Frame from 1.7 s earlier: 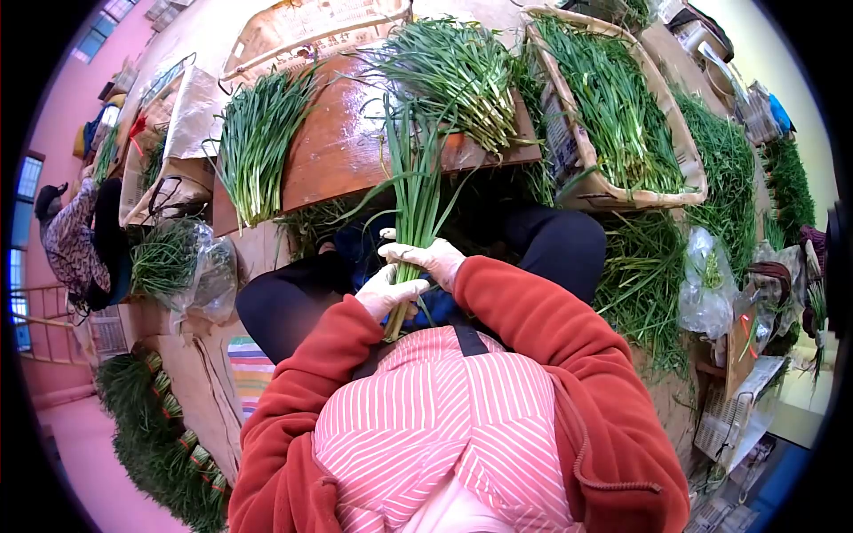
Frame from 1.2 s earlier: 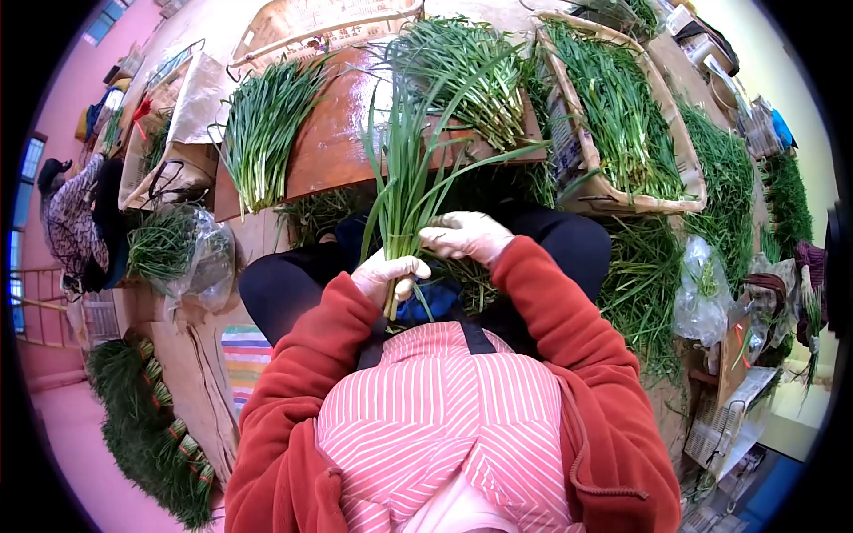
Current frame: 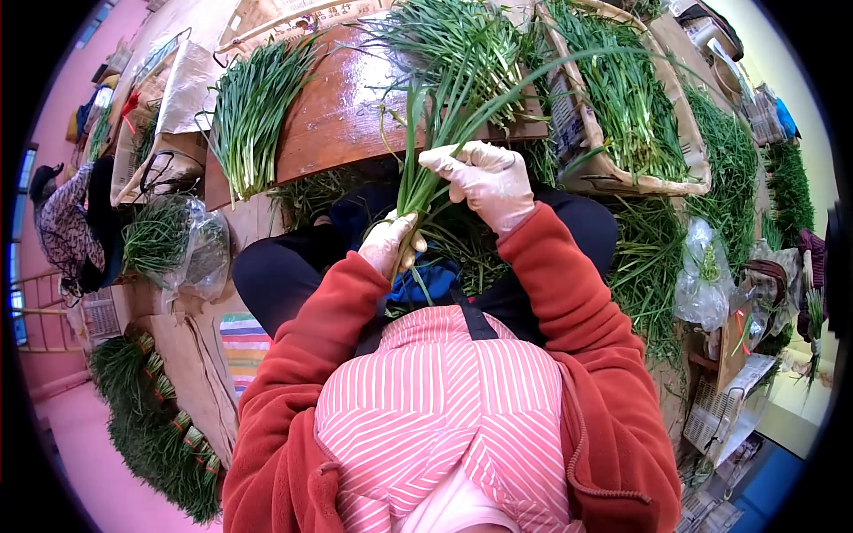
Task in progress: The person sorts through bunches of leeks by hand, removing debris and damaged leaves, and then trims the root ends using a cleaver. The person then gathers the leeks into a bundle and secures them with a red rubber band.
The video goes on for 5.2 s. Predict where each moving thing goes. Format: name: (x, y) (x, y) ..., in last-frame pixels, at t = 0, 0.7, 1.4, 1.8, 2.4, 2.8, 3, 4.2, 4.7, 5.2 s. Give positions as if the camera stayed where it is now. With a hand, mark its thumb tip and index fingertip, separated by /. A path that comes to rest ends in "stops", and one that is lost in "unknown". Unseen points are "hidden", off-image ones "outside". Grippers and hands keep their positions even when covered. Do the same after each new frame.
small bunch of leeks: (426, 171) (463, 139) (451, 150) (446, 169) (383, 167) (388, 162) (374, 164) (353, 103) (290, 107) (196, 151)
single long leek leaf: hidden hidden (532, 166) (592, 134) (673, 235) hidden hidden hidden hidden hidden
left hand: (411, 213)/(424, 216) (433, 204)/(442, 208) (433, 201)/(438, 212) (438, 231)/(441, 215) (382, 220)/(391, 218) (411, 184)/(417, 179) (402, 178)/(418, 178) (386, 109)/(399, 111) (326, 127)/(317, 123) (212, 152)/(210, 146)
right hand: (433, 161)/(431, 164) (455, 171)/(442, 171) (445, 191)/(436, 179) (512, 142)/(495, 140) (691, 230)/(698, 234) (401, 218)/(408, 241) (413, 228)/(406, 253) (377, 169)/(379, 183) (352, 202)/(362, 190) (339, 161)/(345, 150)

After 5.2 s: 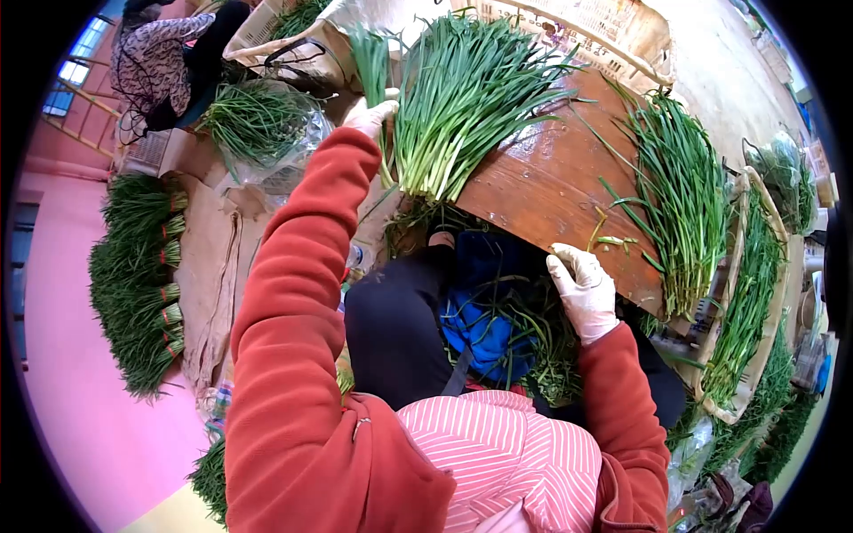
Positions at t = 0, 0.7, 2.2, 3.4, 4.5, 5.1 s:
large bunch of leeks: (680, 193) (680, 193) (678, 207) (612, 183) (611, 198) (679, 208)
left hand: (395, 104)/(394, 92) (427, 89)/(394, 80) (620, 228)/(616, 201) (619, 217)/(594, 194) (644, 186)/(616, 158) (673, 285)/(656, 202)
right hand: (553, 263)/(561, 251) (510, 141)/(519, 148) (726, 248)/(729, 264) (591, 304)/(659, 268) (649, 155)/(620, 168) (658, 243)/(660, 222)

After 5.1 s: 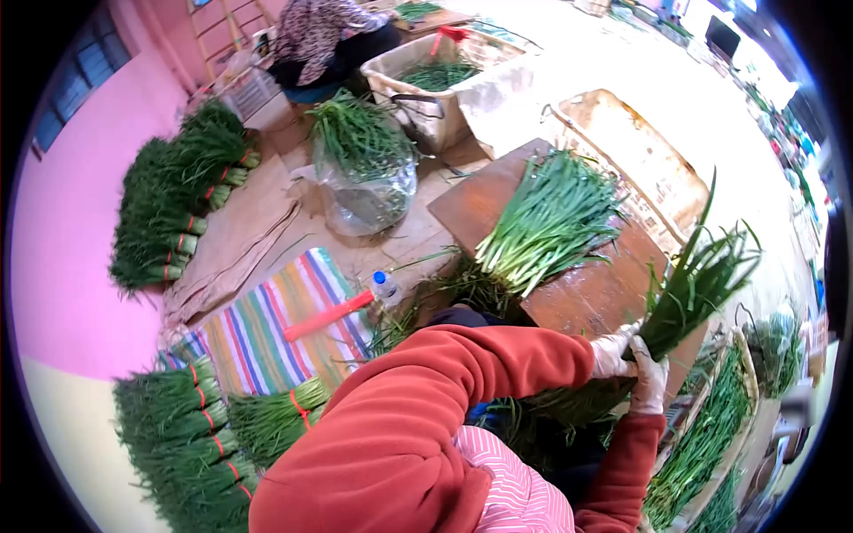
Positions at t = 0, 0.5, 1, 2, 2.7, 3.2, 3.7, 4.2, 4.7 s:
large bunch of leeks: (660, 333) (761, 328) (711, 322) (691, 294) (547, 330) (499, 340) (503, 437) (471, 435) (490, 459)
left hand: (639, 374)/(642, 317) (733, 384)/(748, 318) (683, 362)/(705, 322) (681, 358)/(696, 341) (514, 213)/(537, 203) (400, 225)/(426, 190) (458, 382)/(469, 410) (353, 426)/(350, 463) (418, 501)/(386, 510)
right hand: (635, 341)/(641, 331) (740, 336)/(742, 316) (694, 340)/(706, 307) (677, 329)/(713, 305) (589, 419)/(592, 405) (625, 407)/(619, 386) (558, 384)/(530, 370) (601, 403)/(614, 377) (514, 424)/(505, 405)

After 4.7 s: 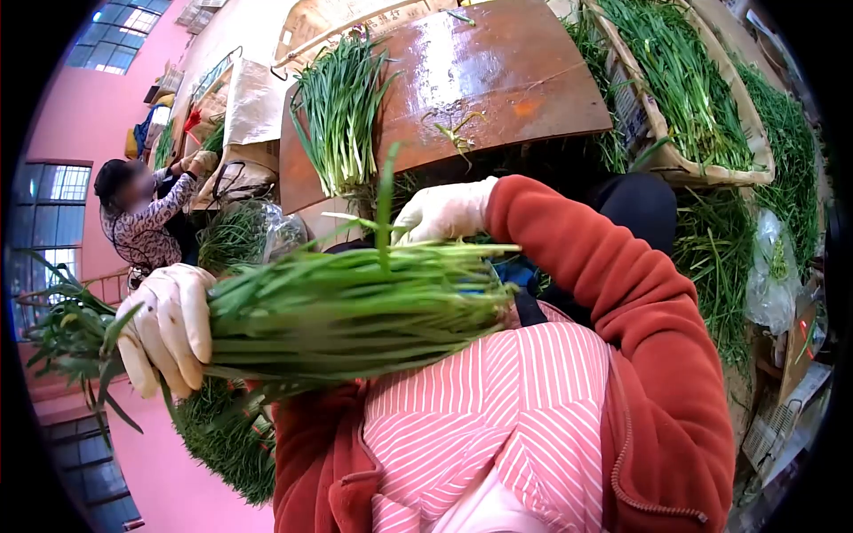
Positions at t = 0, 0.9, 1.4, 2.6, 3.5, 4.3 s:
large bunch of leeks: (293, 317) (270, 220) (257, 186) (304, 153) (251, 195) (304, 127)
left hand: (149, 374)/(154, 391) (132, 247)/(126, 223) (137, 194)/(150, 167) (233, 114)/(256, 105) (165, 216)/(170, 201) (203, 152)/(214, 132)
right hand: (406, 255)/(399, 251) (499, 163)/(498, 178) (513, 171)/(510, 187) (429, 196)/(427, 86) (493, 203)/(499, 161) (434, 172)/(409, 171)

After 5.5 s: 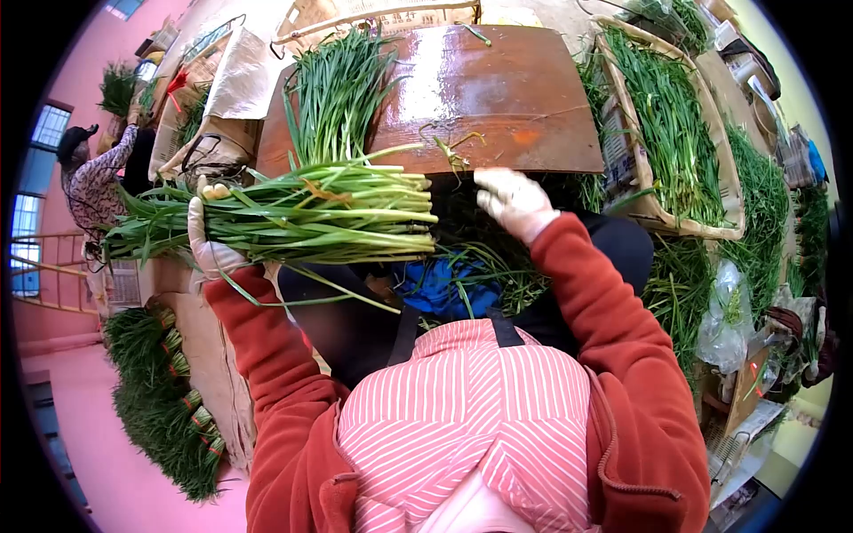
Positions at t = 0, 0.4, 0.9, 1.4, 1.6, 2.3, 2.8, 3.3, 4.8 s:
large bunch of leeks: (287, 217) (307, 217) (345, 156) (476, 65) (471, 88) (492, 85) (532, 124) (543, 104) (460, 67)
steel cleaver: hidden hidden hidden hidden hidden hidden (603, 323) (576, 351) (648, 277)
left hand: (192, 206)/(203, 180) (224, 192)/(238, 164) (266, 102)/(286, 99) (439, 1)/(444, 7) (428, 42)/(430, 49) (497, 151)/(554, 101) (514, 139)/(563, 112) (534, 124)/(555, 75) (520, 125)/(546, 78)
right hand: (482, 198)/(479, 177) (440, 182)/(427, 155) (499, 146)/(506, 160) (531, 91)/(514, 73) (524, 108)/(534, 95) (584, 113)/(588, 106) (607, 316)/(613, 305) (575, 379)/(580, 384) (638, 313)/(636, 323)

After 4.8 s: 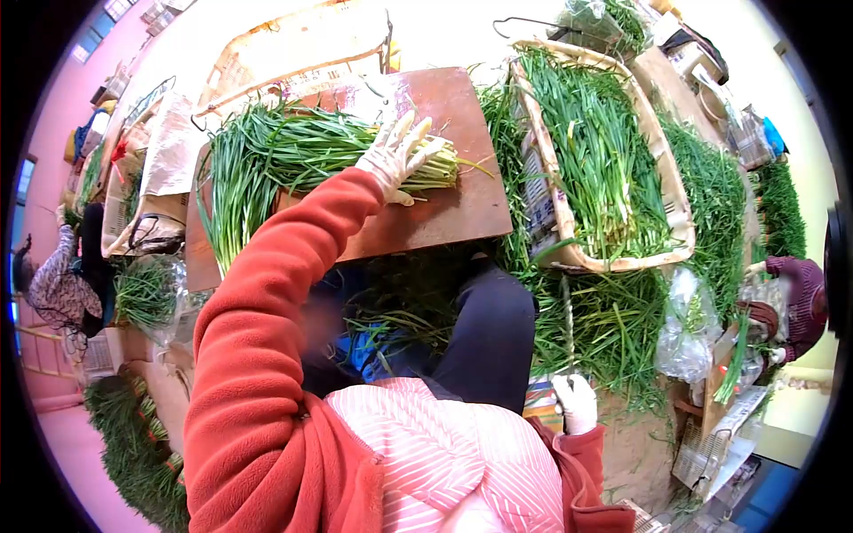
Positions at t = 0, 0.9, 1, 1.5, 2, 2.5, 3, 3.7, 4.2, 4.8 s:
large bunch of leeks: (340, 149) (328, 164) (328, 164) (331, 165) (328, 162) (331, 164) (329, 164) (328, 159) (354, 143) (352, 159)
steel cleaver: (569, 340) (455, 154) (453, 154) (435, 174) (447, 173) (451, 159) (446, 167) (434, 133) (545, 197) hidden
left hand: (411, 201)/(435, 141) (418, 179)/(413, 149) (416, 177)/(412, 147) (420, 182)/(418, 148) (420, 179)/(415, 152) (419, 178)/(414, 151) (417, 178)/(415, 153) (417, 179)/(416, 151) (425, 205)/(432, 203) (365, 266)/(389, 211)
right hand: (558, 380)/(558, 388) (468, 193)/(470, 200) (465, 196)/(467, 202) (441, 217)/(467, 208) (445, 238)/(449, 214) (454, 209)/(462, 209) (452, 204)/(454, 218) (439, 165)/(441, 182) (540, 226)/(541, 237) (554, 384)/(563, 379)

